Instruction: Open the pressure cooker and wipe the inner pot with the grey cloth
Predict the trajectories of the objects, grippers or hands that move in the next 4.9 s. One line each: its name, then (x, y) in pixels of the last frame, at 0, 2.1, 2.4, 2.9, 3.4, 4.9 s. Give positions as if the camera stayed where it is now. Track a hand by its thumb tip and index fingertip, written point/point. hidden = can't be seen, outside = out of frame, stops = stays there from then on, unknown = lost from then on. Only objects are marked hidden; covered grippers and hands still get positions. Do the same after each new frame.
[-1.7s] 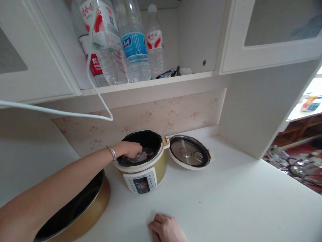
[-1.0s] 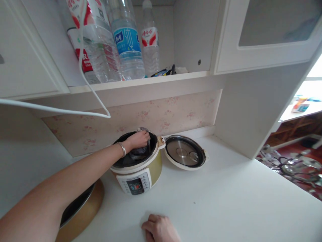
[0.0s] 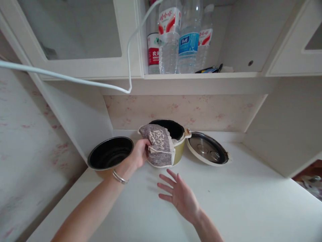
grey patterned cloth: (158, 145) (205, 199) stops
gold inner pot with black interior: (111, 157) (107, 135) (141, 119) (163, 124) (162, 131) (162, 132)
left hand: (153, 144)/(154, 145) (81, 137)/(86, 132) (118, 112)/(124, 113) (146, 119)/(148, 121) (148, 131)/(148, 133) (145, 129)/(145, 126)
right hand: (179, 173)/(167, 170) (128, 127)/(128, 128) (161, 110)/(159, 111) (182, 119)/(180, 121) (176, 130)/(172, 128) (223, 163)/(225, 166)

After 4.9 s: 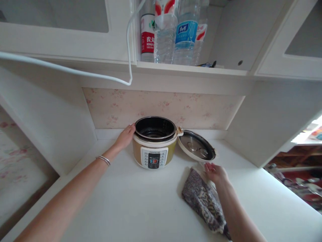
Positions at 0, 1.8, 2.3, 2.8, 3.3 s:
white and brown pressure cooker lid: (197, 146) hidden (213, 147) (199, 140) (157, 127)
left hand: (135, 127)/(135, 124) (130, 143)/(130, 134) (129, 148)/(130, 135) (126, 147)/(129, 134) (124, 147)/(129, 135)

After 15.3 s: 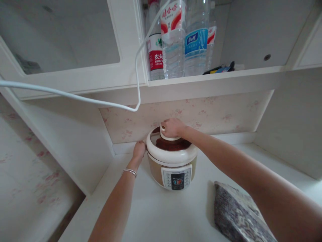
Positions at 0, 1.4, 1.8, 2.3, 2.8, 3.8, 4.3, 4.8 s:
grey patterned cloth: (239, 215) (239, 215) (239, 215) (239, 215) (239, 215) (215, 241) (123, 137) hidden
white and brown pressure cooker lid: (172, 143) (171, 143) (171, 142) (170, 144) (178, 151) stops
right hand: (162, 130)/(163, 128) (177, 124)/(175, 123) (175, 122)/(175, 126) (175, 124)/(176, 127) (208, 133)/(203, 142) (251, 189)/(244, 195) (239, 197)/(233, 205) (237, 201)/(233, 213)

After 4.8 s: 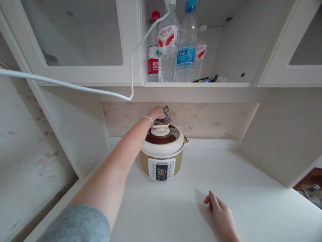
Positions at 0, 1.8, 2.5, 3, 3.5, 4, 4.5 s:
grey patterned cloth: hidden (180, 128) (149, 133) (151, 119) (182, 133) (163, 138) (143, 126)
right hand: (210, 193)/(206, 204) (171, 151)/(168, 142) (172, 151)/(168, 144) (172, 151)/(168, 143) (173, 151)/(168, 146) (172, 153)/(169, 151) (172, 152)/(168, 144)

